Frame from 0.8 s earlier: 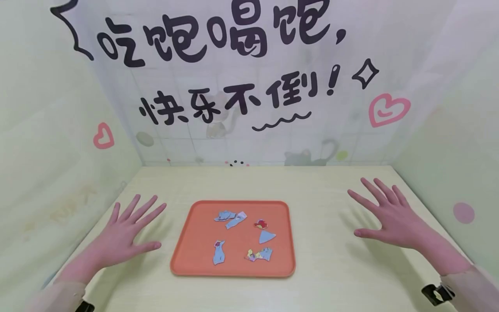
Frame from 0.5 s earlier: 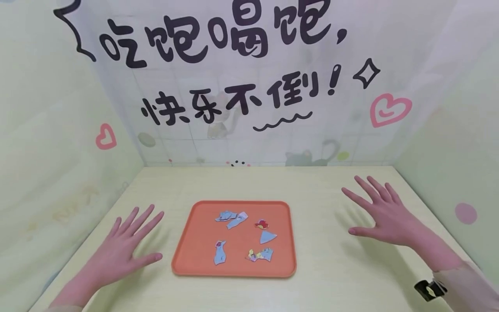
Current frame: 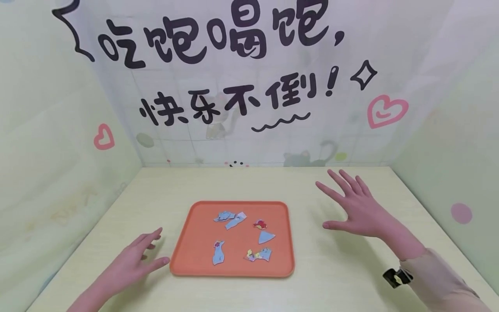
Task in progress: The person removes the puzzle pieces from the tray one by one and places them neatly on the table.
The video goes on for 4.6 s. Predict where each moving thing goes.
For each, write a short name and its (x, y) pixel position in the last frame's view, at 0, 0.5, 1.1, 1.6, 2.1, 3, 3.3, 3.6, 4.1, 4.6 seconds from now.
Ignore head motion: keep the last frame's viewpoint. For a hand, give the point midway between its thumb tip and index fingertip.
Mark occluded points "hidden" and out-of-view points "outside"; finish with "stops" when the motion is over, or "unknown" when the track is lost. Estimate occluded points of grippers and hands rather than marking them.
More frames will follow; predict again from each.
left hand: (160, 242) (164, 254) (167, 254) stops
right hand: (311, 204) (286, 205) (260, 201) (240, 198) (221, 199) (212, 211) (215, 214) (216, 216) (217, 215) (221, 211)

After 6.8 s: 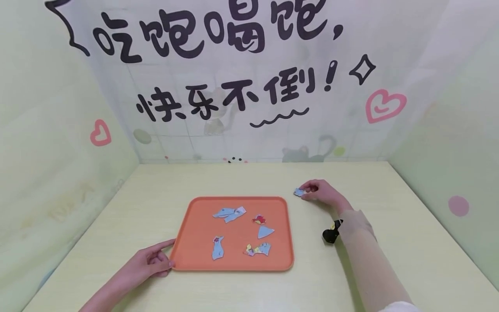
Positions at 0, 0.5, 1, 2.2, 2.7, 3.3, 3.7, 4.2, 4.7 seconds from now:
short narrow blue puzzle piece: (225, 212) (225, 212) (225, 212) (225, 212) (225, 212) (226, 212) (225, 212) (229, 205) (246, 191)
right hand: (292, 193) (292, 193) (290, 191) (228, 188) (219, 205) (220, 211) (220, 211) (224, 203) (240, 190)

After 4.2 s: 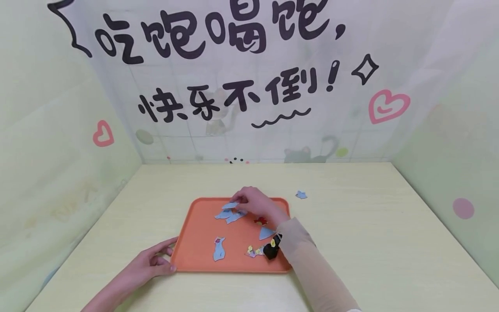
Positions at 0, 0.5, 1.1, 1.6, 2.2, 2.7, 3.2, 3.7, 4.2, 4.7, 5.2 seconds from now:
short narrow blue puzzle piece: (230, 205) (247, 192) (283, 186) (311, 184) (324, 191) (324, 193) stops
right hand: (225, 204) (241, 190) (277, 185) (306, 183) (317, 190) (317, 192) (319, 194) (319, 194) (319, 194) (306, 182) (269, 178)

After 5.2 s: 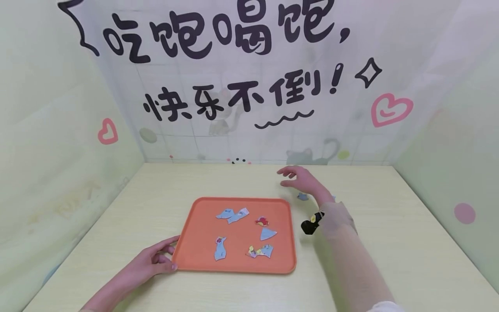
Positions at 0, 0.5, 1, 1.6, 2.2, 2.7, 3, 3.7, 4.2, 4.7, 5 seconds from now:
wide tapered blue puzzle piece: (225, 214) (225, 214) (225, 214) (225, 214) (223, 215) (222, 215) (225, 209) (258, 189) (293, 184) (322, 183) (338, 185)
right hand: (271, 179) (236, 183) (217, 199) (216, 214) (213, 215) (214, 216) (218, 210) (251, 188) (285, 183) (314, 182) (330, 184)

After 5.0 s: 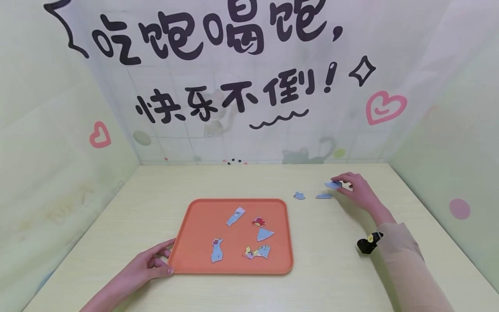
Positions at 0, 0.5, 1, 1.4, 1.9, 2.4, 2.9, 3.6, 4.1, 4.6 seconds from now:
wide tapered blue puzzle piece: (334, 185) (347, 188) (352, 193) (352, 197) stops
right hand: (325, 184) (338, 187) (343, 192) (343, 195) (342, 195) (342, 195) (342, 195) (331, 188) (298, 181) (260, 185)

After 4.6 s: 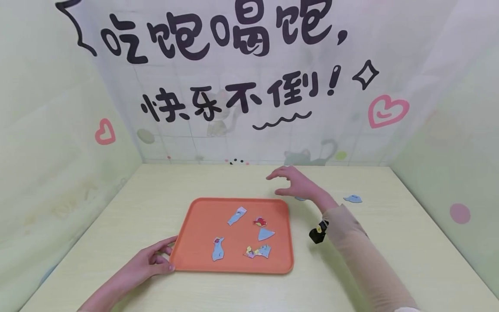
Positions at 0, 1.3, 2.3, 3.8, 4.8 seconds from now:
long blue puzzle piece with pink tip: (237, 215) (237, 216) (235, 215) (270, 201) (298, 209)
right hand: (263, 185) (229, 211) (228, 214) (263, 203) (291, 210)

